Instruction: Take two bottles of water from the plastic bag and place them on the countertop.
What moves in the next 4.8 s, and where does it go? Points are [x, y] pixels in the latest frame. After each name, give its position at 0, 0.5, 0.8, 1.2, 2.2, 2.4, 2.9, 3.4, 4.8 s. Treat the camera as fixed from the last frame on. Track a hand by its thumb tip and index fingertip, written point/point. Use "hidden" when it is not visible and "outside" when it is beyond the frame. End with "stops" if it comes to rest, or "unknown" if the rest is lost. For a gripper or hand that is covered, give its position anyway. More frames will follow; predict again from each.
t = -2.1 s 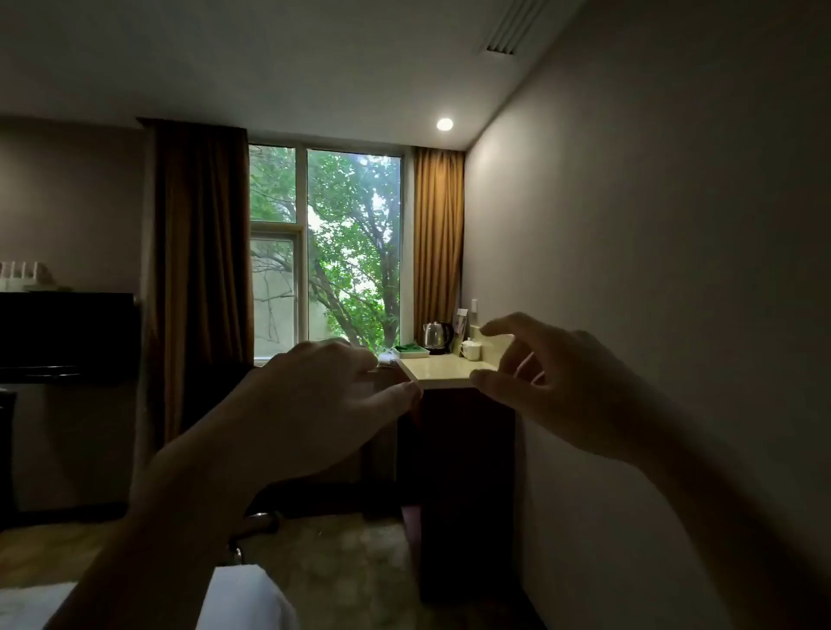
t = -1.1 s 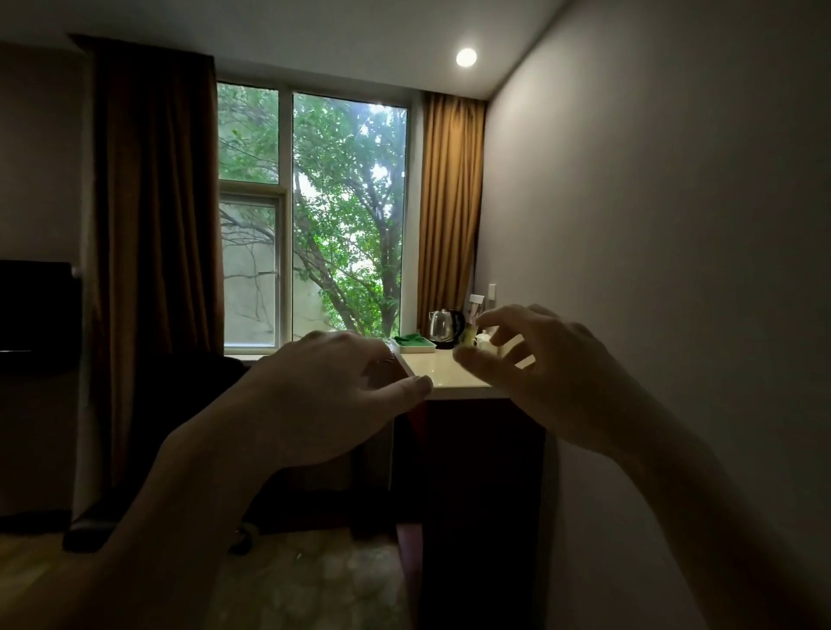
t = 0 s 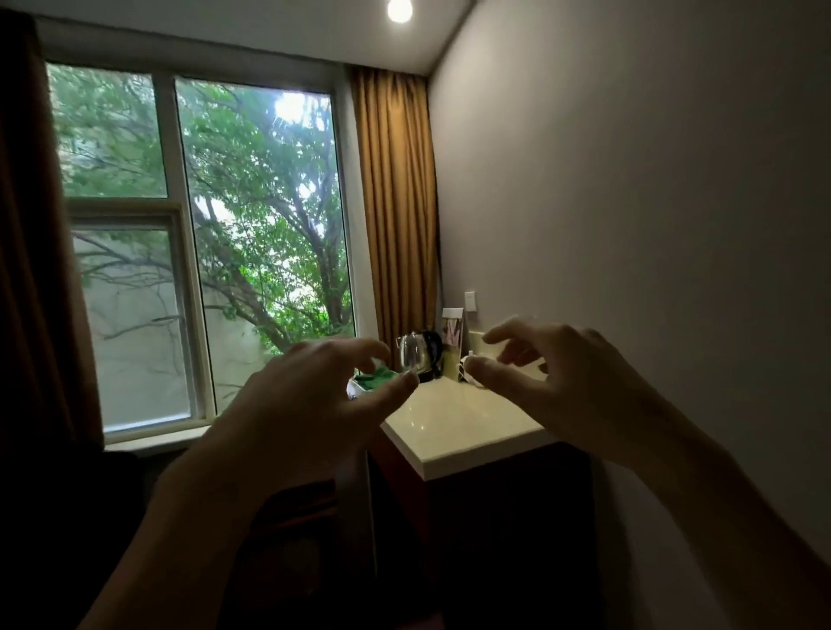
left hand: [432, 376]/[409, 348] [576, 364]/[565, 344] [670, 366]/[667, 348] [743, 392]/[753, 379] outside outside outside outside outside
right hand: [466, 360]/[475, 331] [598, 349]/[609, 336] [696, 346]/[714, 341] [767, 379]/[791, 381] outside outside outside outside outside

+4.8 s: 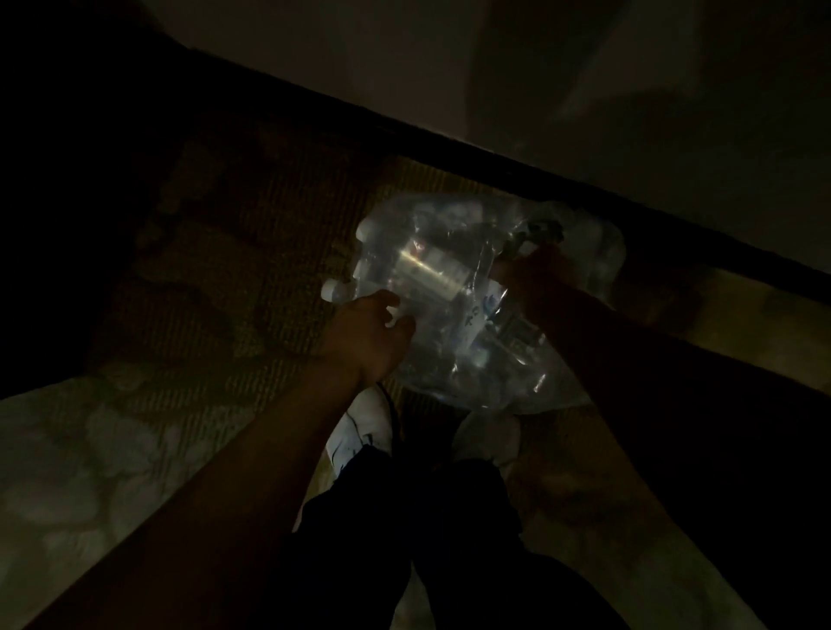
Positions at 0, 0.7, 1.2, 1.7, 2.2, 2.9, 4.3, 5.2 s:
clear water bottle with white cap: [522, 292] [491, 292] [415, 284] [388, 278] [403, 296] [367, 253] hidden hidden
clear water bottle with white cap: [377, 307] [384, 311] [369, 316] hidden hidden [67, 172] hidden hidden
left hand: [412, 312]/[400, 296] [371, 286]/[363, 283] [338, 294]/[337, 296] unknown
right hand: [495, 261]/[517, 255] [416, 282]/[442, 242] [346, 261]/[355, 239] [323, 256]/[334, 225] [333, 258]/[349, 234] [270, 146]/[299, 126] unknown

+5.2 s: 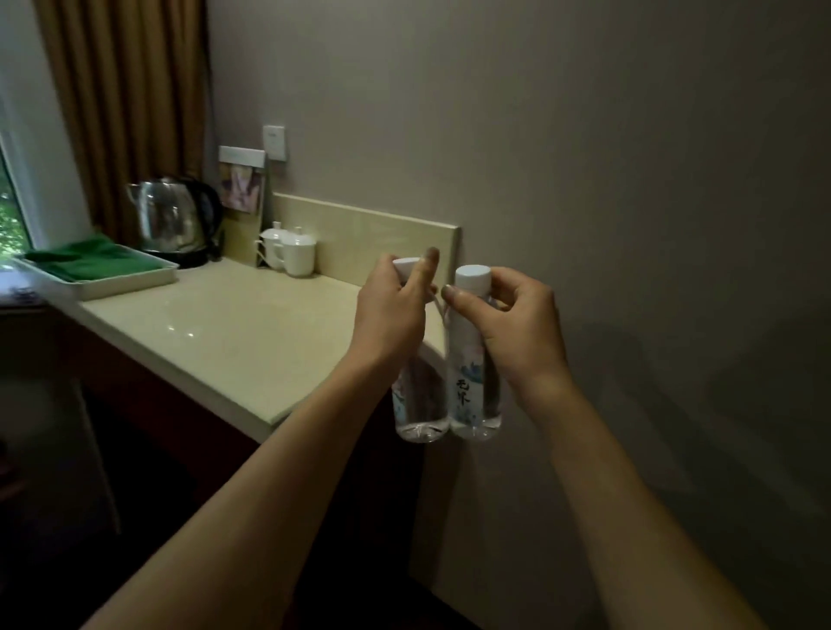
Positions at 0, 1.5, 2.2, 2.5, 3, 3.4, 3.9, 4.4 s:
clear water bottle with white cap: [474, 357] [299, 256] [306, 254] [315, 259] [324, 255] [328, 256] [335, 253] [340, 253]
clear water bottle with white cap: [419, 357] [285, 253] [294, 251] [298, 254] [312, 253] [311, 252] [319, 250] [323, 250]
left hand: [442, 236]/[427, 269] [297, 219]/[295, 220] [300, 233]/[301, 223] [299, 263]/[300, 246] [309, 268]/[305, 264] [308, 268]/[300, 269] [315, 265]/[308, 268] [319, 264]/[313, 269]
right hand: [442, 287]/[457, 276] [297, 220]/[307, 217] [297, 231]/[323, 229] [299, 259]/[328, 258] [310, 260]/[333, 261] [313, 274]/[332, 273] [321, 271]/[338, 270] [326, 270]/[343, 269]

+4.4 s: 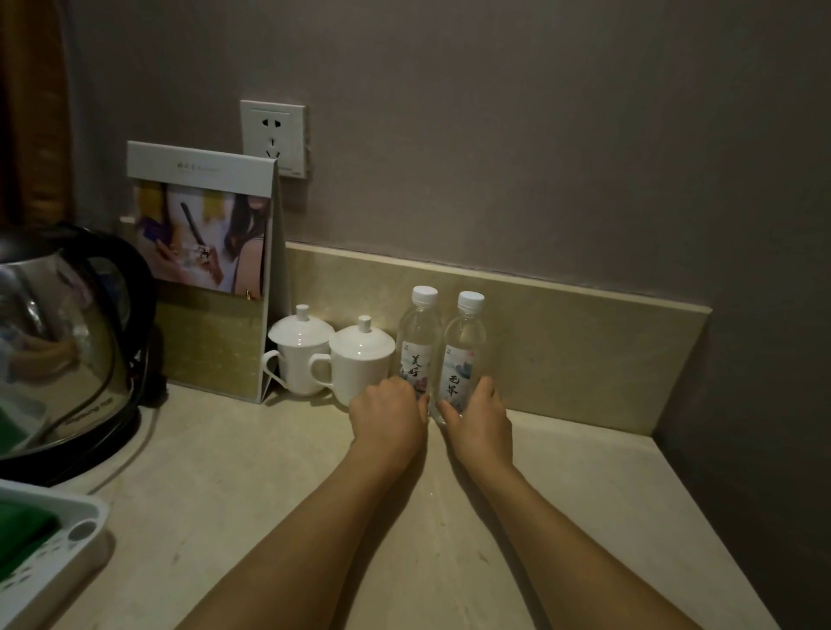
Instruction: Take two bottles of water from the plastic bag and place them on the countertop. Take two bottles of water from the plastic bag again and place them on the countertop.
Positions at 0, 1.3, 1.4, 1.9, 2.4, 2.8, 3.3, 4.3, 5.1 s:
left hand: [423, 388]/[399, 391] [419, 381]/[399, 384] [419, 382]/[398, 385] [420, 381]/[397, 385] [422, 385]/[401, 394] [450, 386]/[426, 399] [730, 419]/[679, 454] unknown
right hand: [441, 398]/[470, 389] [444, 393]/[468, 388] [443, 394]/[469, 389] [443, 394]/[469, 388] [435, 395]/[468, 382] [475, 397]/[494, 380] [784, 441]/[758, 423] unknown

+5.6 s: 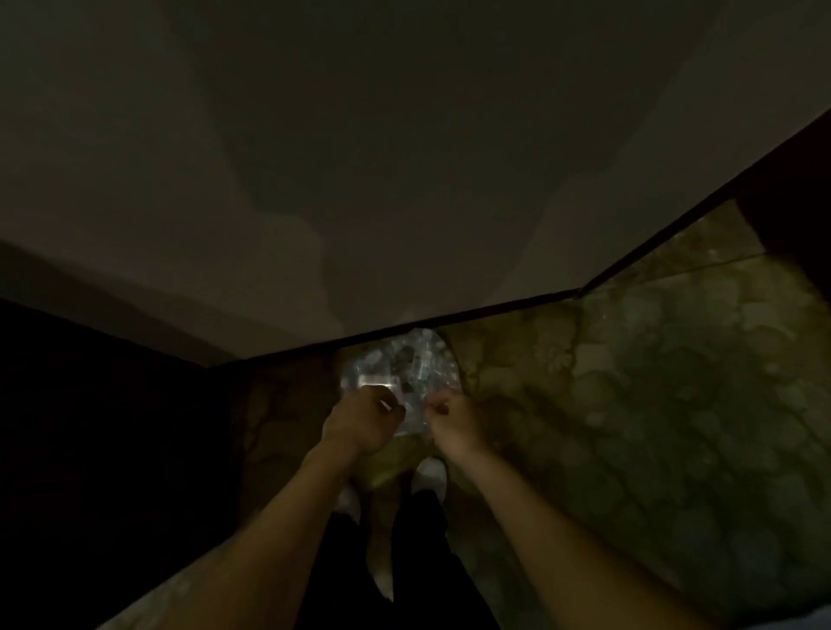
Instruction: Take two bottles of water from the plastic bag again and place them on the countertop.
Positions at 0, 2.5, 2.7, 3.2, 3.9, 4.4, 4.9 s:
clear water bottle with white cap: hidden hidden [408, 368] [400, 364] [393, 368] [381, 352] [363, 355]
clear water bottle with white cap: hidden hidden [429, 379] [425, 371] [423, 374] [423, 374] [405, 375]
left hand: [404, 407]/[403, 408] [427, 373]/[419, 367] [422, 369]/[415, 363] [412, 364]/[404, 356] [401, 366]/[391, 371] [388, 349]/[381, 358] [373, 371]/[382, 372]
right hand: [424, 407]/[420, 401] [429, 372]/[439, 374] [426, 372]/[437, 374] [420, 372]/[427, 368] [405, 375]/[430, 359] [423, 355]/[428, 366] [404, 369]/[396, 382]

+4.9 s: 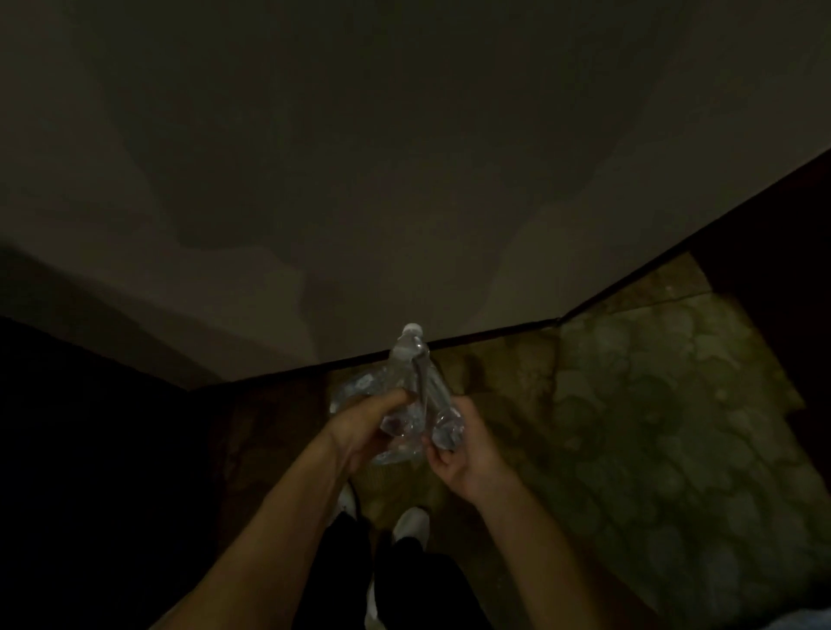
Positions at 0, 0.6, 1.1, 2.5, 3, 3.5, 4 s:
clear water bottle with white cap: [438, 403] [485, 371] hidden hidden hidden hidden hidden
left hand: [416, 399]/[420, 400] [447, 458]/[428, 392] unknown
right hand: [441, 397]/[426, 409] [494, 424]/[469, 389] unknown

